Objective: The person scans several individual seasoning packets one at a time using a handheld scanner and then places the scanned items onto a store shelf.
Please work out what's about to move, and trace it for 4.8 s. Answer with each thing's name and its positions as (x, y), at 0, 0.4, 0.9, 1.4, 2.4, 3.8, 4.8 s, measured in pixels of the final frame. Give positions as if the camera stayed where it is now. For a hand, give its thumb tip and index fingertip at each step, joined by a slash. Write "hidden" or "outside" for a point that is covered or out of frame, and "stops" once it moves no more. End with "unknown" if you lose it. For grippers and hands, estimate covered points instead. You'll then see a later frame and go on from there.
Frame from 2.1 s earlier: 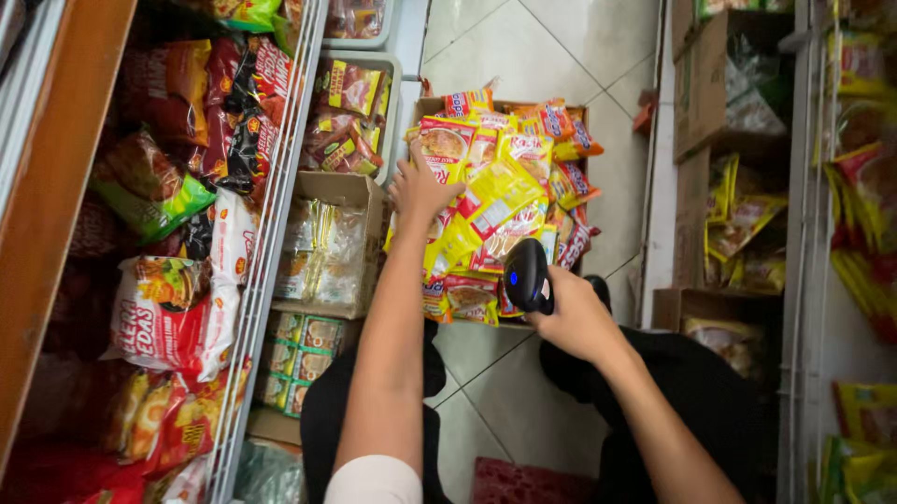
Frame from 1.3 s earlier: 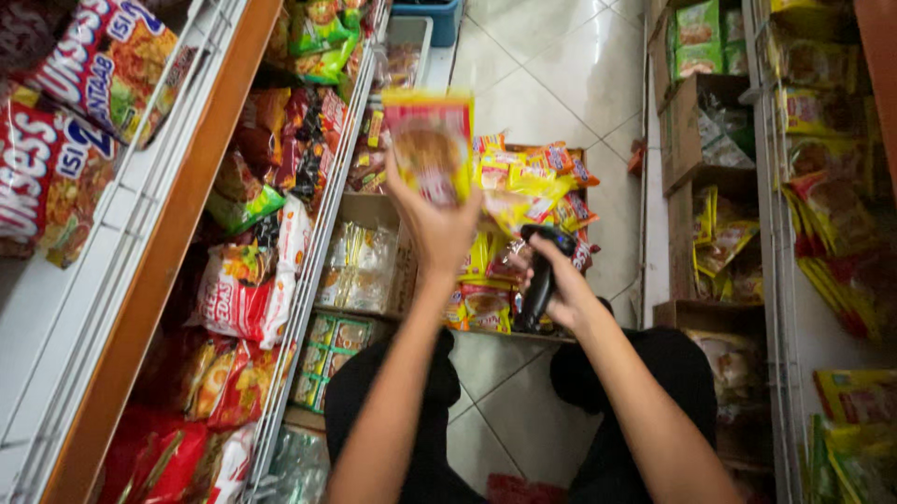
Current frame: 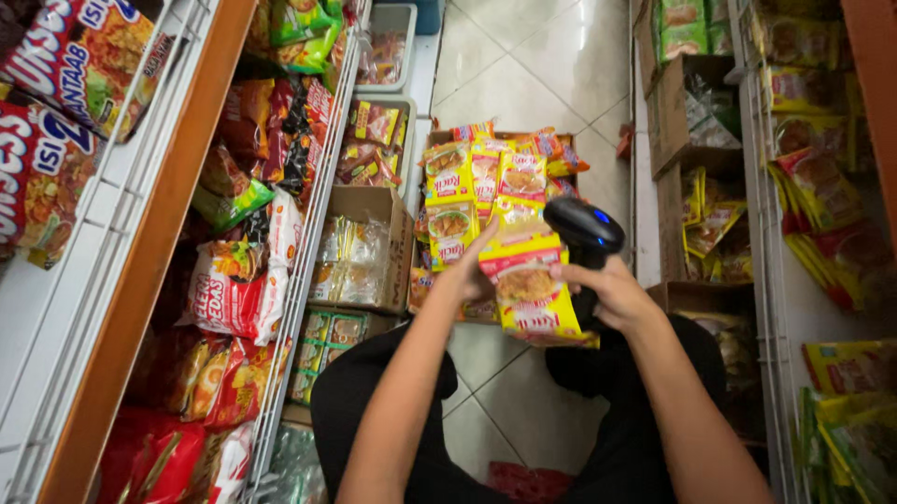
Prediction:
black handheld barcode scanner: (584, 238) (597, 169) (595, 203) (568, 181) (545, 247) (545, 260) (556, 251)
strip of yellow Racik seasoning packets: (530, 280) (516, 179) (511, 205) (503, 223) (492, 312) (491, 295) (491, 302)
left hand: (494, 220)/(531, 240) (491, 84)/(503, 79) (516, 167)/(505, 162) (474, 194)/(490, 189) (464, 269)/(470, 266) (479, 276)/(483, 265) (498, 300)/(499, 280)
right hand: (555, 276)/(558, 253) (554, 207)/(567, 171) (569, 201)/(573, 203) (538, 205)/(541, 191) (515, 272)/(523, 261) (513, 288)/(513, 271) (525, 275)/(529, 262)

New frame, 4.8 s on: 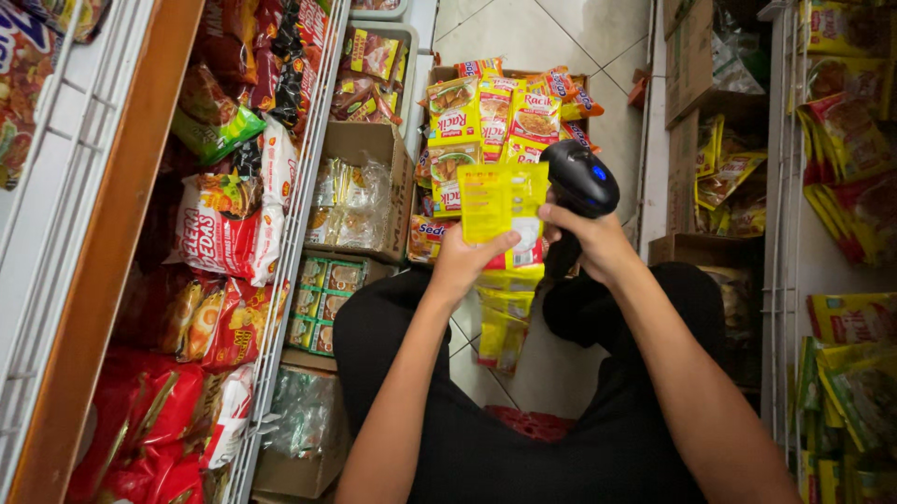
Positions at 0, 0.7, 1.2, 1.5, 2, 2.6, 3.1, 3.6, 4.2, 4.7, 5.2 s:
black handheld barcode scanner: (579, 186) (594, 174) (599, 171) (596, 177) (580, 198) (580, 199) (563, 227) (564, 209) (527, 252) (532, 250) (541, 242)
strip of yellow Racik seasoning packets: (505, 241) (512, 253) (515, 248) (508, 247) (502, 246) (500, 245) (494, 245) (480, 230) (473, 215) stops
left hand: (513, 239)/(514, 218) (523, 250)/(524, 228) (516, 238)/(517, 220) (504, 224)/(503, 211) (498, 221)/(498, 208) (490, 215)/(495, 207) (480, 210)/(488, 203) (488, 230)/(481, 215) (478, 216)/(472, 201) (477, 215)/(468, 200) (470, 214)/(456, 193)
right hand: (544, 212)/(548, 199) (555, 198)/(566, 177) (560, 198)/(567, 173) (561, 212)/(561, 192) (538, 244)/(546, 205) (538, 245)/(550, 214) (521, 267)/(531, 238) (540, 236)/(544, 232) (516, 283)/(519, 252) (522, 280)/(523, 268) (522, 269)/(527, 253)

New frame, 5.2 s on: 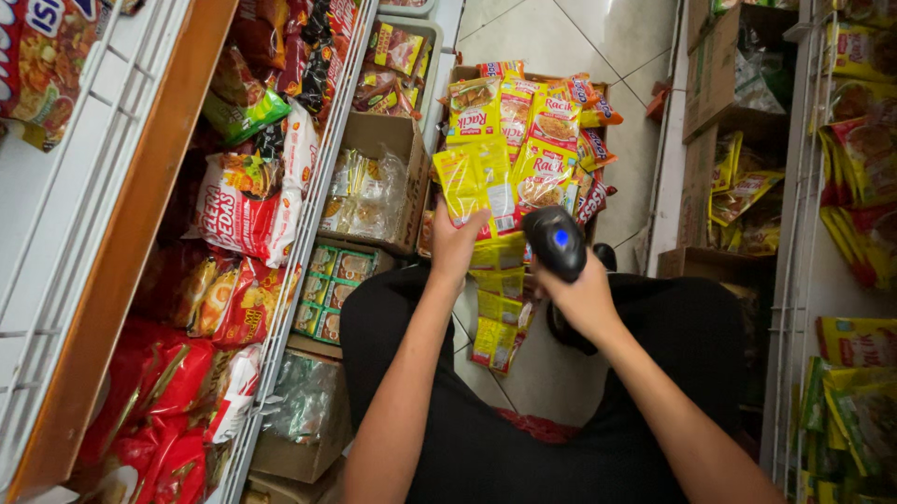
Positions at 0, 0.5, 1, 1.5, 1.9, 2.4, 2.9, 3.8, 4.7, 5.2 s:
black handheld barcode scanner: (555, 245) (574, 210) (559, 206) (560, 200) (543, 208) (555, 226) (556, 243) (609, 126) (558, 171) (543, 230)
strip of yellow Racik seasoning packets: (485, 217) (507, 222) (500, 216) (499, 217) (496, 224) (495, 227) (496, 219) (515, 175) (512, 208) (504, 199)
left hand: (485, 213)/(472, 192) (526, 236)/(483, 182) (512, 211)/(472, 189) (505, 219)/(460, 183) (504, 219)/(464, 187) (497, 216)/(468, 184) (503, 208)/(467, 174) (530, 187)/(495, 150) (515, 201)/(486, 169) (506, 192)/(483, 166)
right hand: (535, 270)/(541, 255) (539, 233)/(548, 221) (527, 227)/(541, 211) (529, 222)/(542, 206) (517, 232)/(539, 201) (537, 247)/(550, 224) (539, 269)/(547, 255) (576, 143)/(576, 121) (528, 197)/(555, 167) (536, 258)/(542, 225)

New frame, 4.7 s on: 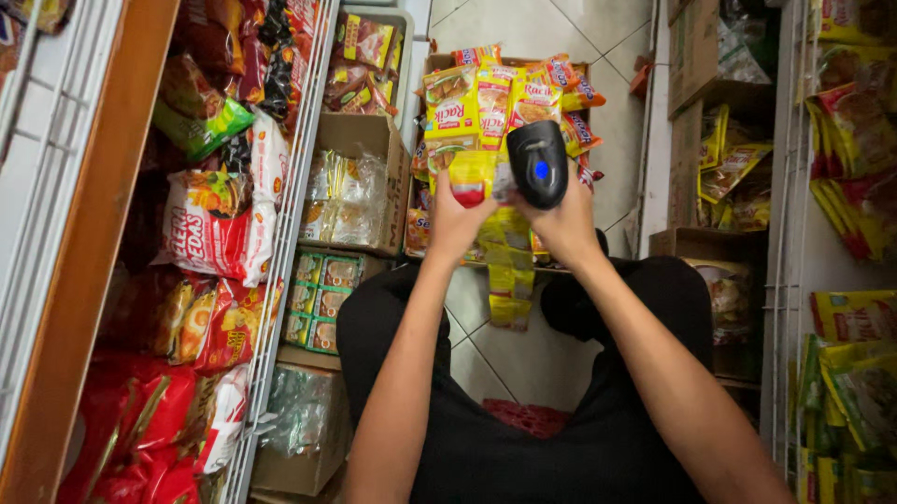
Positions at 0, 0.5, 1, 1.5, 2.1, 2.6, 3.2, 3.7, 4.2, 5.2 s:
black handheld barcode scanner: (538, 167) (526, 229) (536, 217) (556, 175) (553, 189) (573, 137) (556, 178) (557, 171) (541, 243) (581, 185)
strip of yellow Racik seasoning packets: (493, 207) (485, 197) (485, 193) (495, 201) (499, 209) (496, 181) (492, 204) (495, 210) (491, 195) (505, 209)
left hand: (496, 198)/(465, 167) (487, 190)/(462, 164) (493, 188)/(465, 169) (512, 218)/(464, 165) (516, 217)/(466, 162) (517, 191)/(455, 117) (507, 208)/(469, 157) (499, 205)/(484, 171) (497, 198)/(482, 159) (506, 215)/(470, 148)
right hand: (509, 196)/(534, 163) (521, 258)/(525, 224) (521, 245)/(534, 207) (523, 195)/(537, 171) (524, 219)/(534, 190) (530, 180)/(543, 140) (524, 215)/(532, 194) (522, 202)/(531, 179) (526, 279)/(536, 255) (547, 213)/(556, 195)

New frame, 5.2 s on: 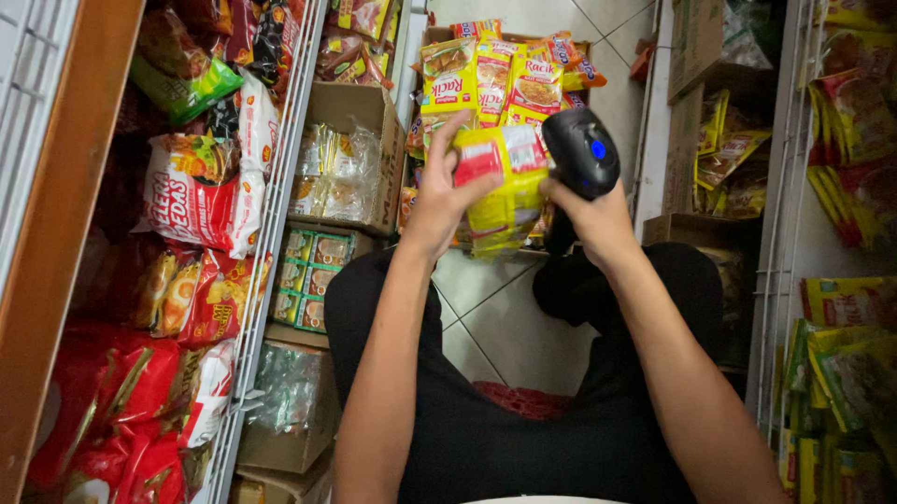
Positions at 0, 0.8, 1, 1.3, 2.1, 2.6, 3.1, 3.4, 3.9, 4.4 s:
black handheld barcode scanner: (580, 160) (571, 173) (577, 167) (540, 181) (534, 252) (531, 257) (568, 174) (572, 171) (541, 248) (535, 256)
strip of yellow Racik seasoning packets: (502, 182) (499, 195) (499, 197) (491, 204) (495, 186) (497, 187) (505, 197) (509, 203) (504, 187) (501, 184)
left hand: (503, 188)/(468, 117) (513, 195)/(456, 121) (522, 196)/(460, 131) (504, 191)/(470, 145) (491, 177)/(484, 146) (491, 175)/(485, 146) (510, 195)/(507, 161) (506, 195)/(506, 166) (501, 185)/(496, 157) (501, 181)/(492, 156)
right hand: (544, 188)/(554, 170) (538, 207)/(549, 180) (536, 195)/(549, 175) (518, 205)/(535, 173) (514, 280)/(527, 243) (514, 285)/(526, 250) (526, 201)/(545, 184) (527, 201)/(549, 181) (525, 274)/(541, 243) (522, 285)/(535, 250)

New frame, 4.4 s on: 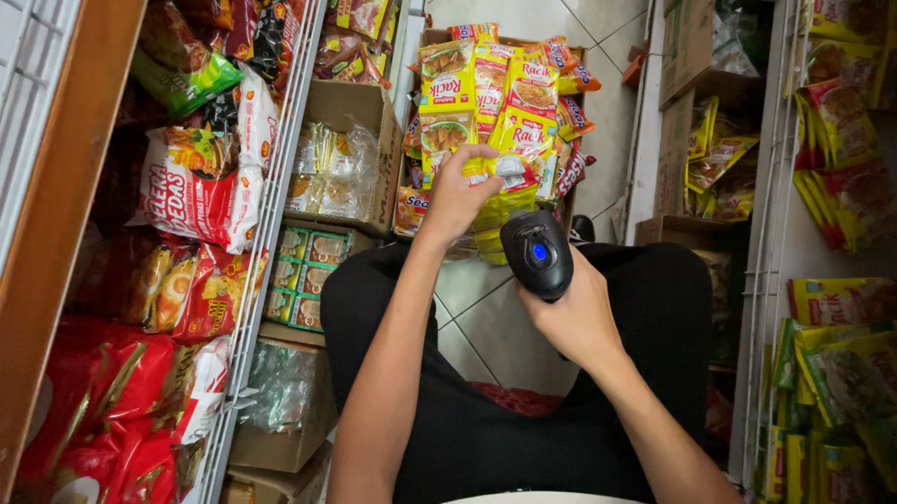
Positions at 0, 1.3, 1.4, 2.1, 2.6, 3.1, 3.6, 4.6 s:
black handheld barcode scanner: (535, 255) outside (661, 21) (557, 163) (548, 175) (556, 193) (541, 258) (582, 144)
strip of yellow Racik seasoning packets: (500, 185) outside outside (498, 141) (497, 148) (502, 158) (509, 160) (506, 170)
left hand: (501, 182)/(491, 157) outside outside (516, 202)/(474, 137) (516, 204)/(496, 170) (510, 207)/(499, 180) (515, 207)/(506, 181) (517, 214)/(460, 137)
right hand: (523, 282)/(535, 248) outside (604, 51)/(630, 15) (530, 192)/(540, 172) (527, 204)/(538, 176) (548, 217)/(565, 185) (518, 278)/(535, 254) (547, 164)/(556, 144)

